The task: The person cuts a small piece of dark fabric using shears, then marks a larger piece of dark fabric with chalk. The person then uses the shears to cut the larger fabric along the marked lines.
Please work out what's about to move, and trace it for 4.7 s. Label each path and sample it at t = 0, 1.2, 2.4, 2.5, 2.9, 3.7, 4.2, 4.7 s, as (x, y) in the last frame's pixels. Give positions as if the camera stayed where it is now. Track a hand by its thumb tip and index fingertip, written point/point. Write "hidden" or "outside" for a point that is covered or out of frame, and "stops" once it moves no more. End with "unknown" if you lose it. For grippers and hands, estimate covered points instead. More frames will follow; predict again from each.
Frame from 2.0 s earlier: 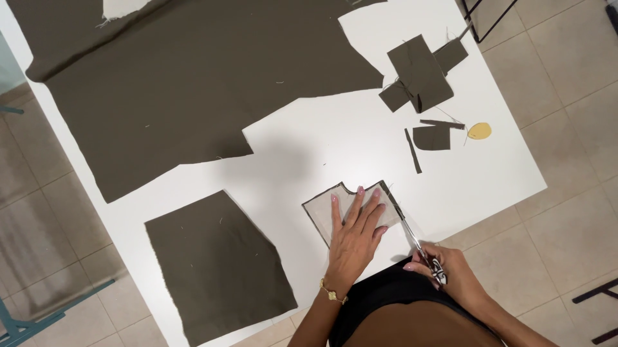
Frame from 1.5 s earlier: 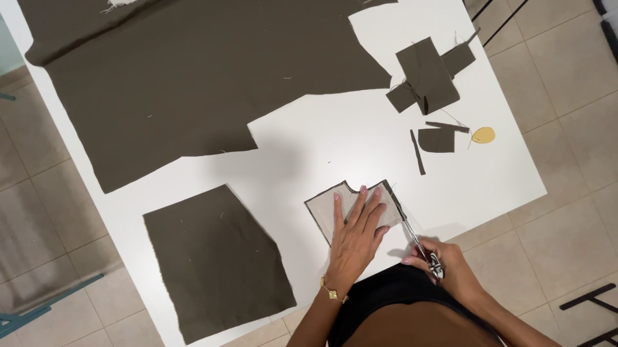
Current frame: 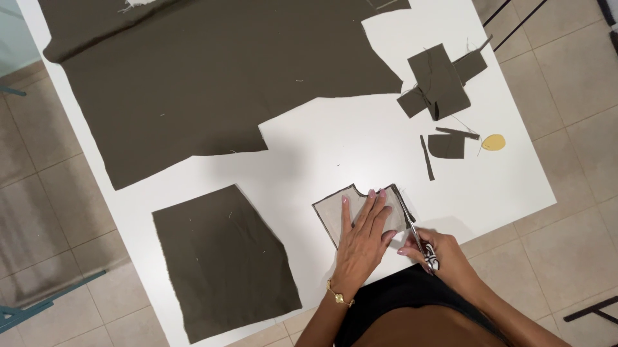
metal shears: (420, 241) (432, 221) (439, 218) (439, 218) (438, 216) (473, 204) (491, 187) (491, 178)
small dark fabric piece with pale pattern on top: (355, 220) (379, 221) (378, 231) (380, 230) (379, 233) (390, 232) (384, 225) (384, 225)
thin curled dark fabric trimming: hidden (421, 193) (414, 198) (415, 196) (417, 192) (429, 180) (442, 179) hidden
left hand: (395, 229)/(389, 207) (414, 195)/(389, 197) (402, 203)/(400, 201) (405, 202)/(403, 201) (405, 204)/(401, 203) (427, 199)/(425, 200) (430, 172)/(432, 178) (459, 148)/(463, 134)
right hand: (398, 252)/(410, 254) (423, 245)/(418, 215) (432, 242)/(441, 229) (429, 243)/(440, 227) (430, 239)/(440, 225) (456, 215)/(460, 194) (508, 212)/(505, 181) (524, 186)/(528, 158)

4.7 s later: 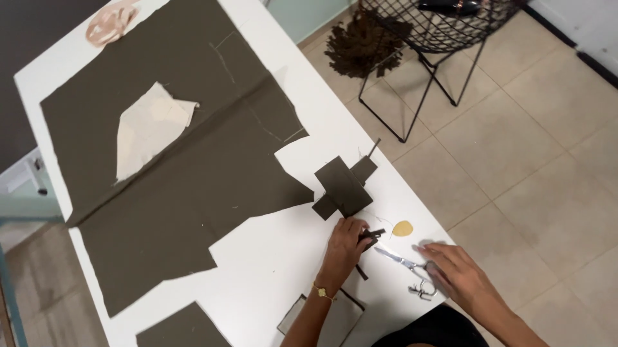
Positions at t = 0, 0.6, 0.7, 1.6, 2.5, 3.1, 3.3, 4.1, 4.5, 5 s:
metal shears: (409, 266) (409, 266) (409, 266) (409, 266) (419, 275) (437, 284) outside outside outside outside
small dark fabric piece with pale pattern on top: (326, 318) (326, 318) (326, 318) (299, 307) (308, 304) (321, 305) (316, 306) (338, 314) stops
rounded dark fabric scrap: (367, 239) (341, 193) (339, 189) (334, 191) (334, 191) (334, 191) (334, 191) hidden hidden hidden
left hand: (370, 241)/(367, 230) (333, 188)/(328, 188) (335, 182)/(319, 180) (319, 326)/(300, 307) (319, 302)/(301, 276) (336, 311)/(322, 281) (331, 310)/(323, 284) (358, 315)/(349, 289) (358, 313)/(345, 285) (360, 312)/(347, 283)
right hand: (429, 272)/(418, 248) (357, 199)/(343, 179) (357, 197)/(346, 178) (348, 298)/(328, 292) (420, 289)/(420, 271) (435, 294)/(433, 301) outside outside outside outside

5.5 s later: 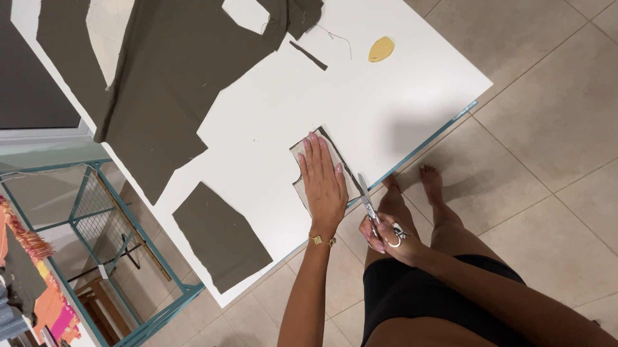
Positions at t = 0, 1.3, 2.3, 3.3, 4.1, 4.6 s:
metal shears: (374, 216) (371, 213) (371, 206) (365, 194) (351, 181) (353, 169)
small dark fabric piece with pale pattern on top: (324, 171) (330, 180) (332, 189) (326, 194) (319, 196) (316, 199)
left hand: (339, 164)/(324, 138) (348, 175)/(334, 147) (352, 184)/(339, 157) (343, 191)/(335, 157) (338, 189)/(330, 157) (338, 190)/(331, 158)
right hand: (378, 222)/(368, 232) (366, 215)/(365, 228) (371, 214)/(370, 224) (362, 196)/(366, 207) (337, 179)/(347, 196) (345, 174)/(355, 187)

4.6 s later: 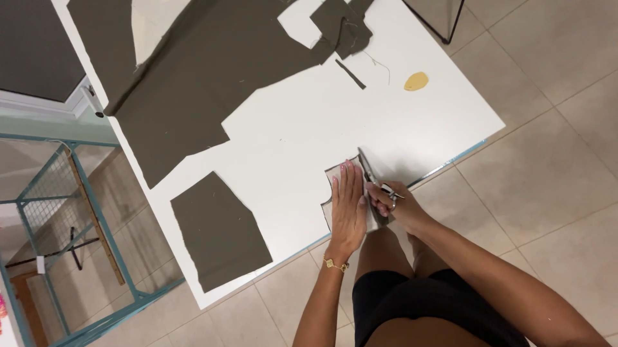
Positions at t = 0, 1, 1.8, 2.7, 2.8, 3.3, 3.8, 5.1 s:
metal shears: (376, 181) (388, 117) (393, 124) stops
small dark fabric piece with pale pattern on top: (351, 196) (283, 173) (268, 172) (347, 147) stops
large dark fabric sheet: (193, 60) (193, 60) (193, 60) (193, 60) (193, 60) (193, 60) (193, 60) (214, 78)
medium dark fabric panel: (220, 232) (220, 232) (201, 233) (202, 211) (204, 208) (194, 200) stops
bunch of rectangular dark fabric scraps: (341, 27) (341, 27) (341, 27) (341, 27) (341, 27) (331, 19) (377, 77) (372, 83)
left hand: (364, 195)/(359, 166) (283, 163)/(257, 144) (199, 219)/(183, 206) (223, 215)/(206, 204) (236, 207)/(218, 196) (310, 168)/(296, 154) (290, 169)/(271, 156) (166, 127)/(170, 124)
right hand: (368, 184)/(374, 198) (407, 134)/(386, 114) (236, 197)/(216, 175) (336, 124)/(327, 90) (348, 52)/(357, 18) (334, 23)/outside (400, 68)/(390, 36) (298, 1)/(295, 2)

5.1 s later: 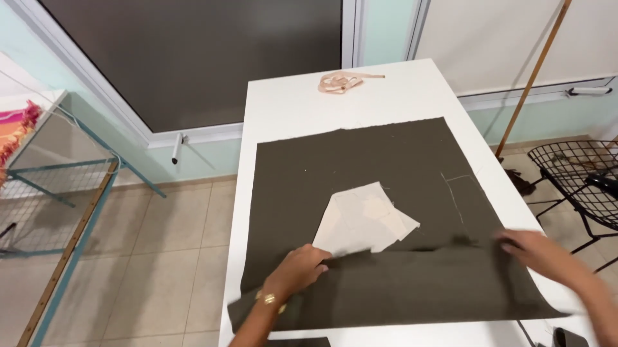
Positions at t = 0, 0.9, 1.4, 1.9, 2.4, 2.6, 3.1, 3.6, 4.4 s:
large dark fabric sheet: (372, 241) (368, 232) (367, 232) (372, 212) (364, 206) stops
medium dark fabric panel: (295, 343) (295, 343) (295, 343) (295, 343) (295, 343) (295, 343) outside outside outside
frayed cream pattern piece: (363, 221) (412, 172) stops
left hand: (323, 267)/(325, 265) (335, 264)/(328, 259) (257, 270)/(250, 264) (254, 214)/(255, 210) (335, 228)/(329, 208) (292, 251)/(288, 234) outside outside outside
right hand: (504, 246)/(493, 241) (445, 168)/(459, 148) (467, 269)/(463, 249) (445, 190)/(447, 181) (352, 230)/(345, 207) (364, 246)/(359, 222) outside outside outside

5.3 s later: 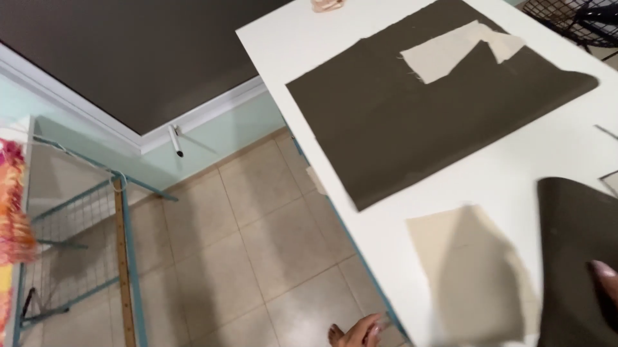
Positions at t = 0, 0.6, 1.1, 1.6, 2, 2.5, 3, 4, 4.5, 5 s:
medium dark fabric panel: (417, 265) (370, 252) (398, 130) (384, 141) (381, 140) (384, 139) (379, 141) (379, 145) stops
left hand: (373, 322)/(378, 312) (325, 235)/(334, 225) (359, 113)/(366, 98) (352, 130)/(356, 125) (348, 126)/(353, 118) (347, 126)/(350, 117) (343, 125)/(347, 117) (341, 132)/(329, 129) (340, 138)/(328, 132) (361, 140)/(363, 127)

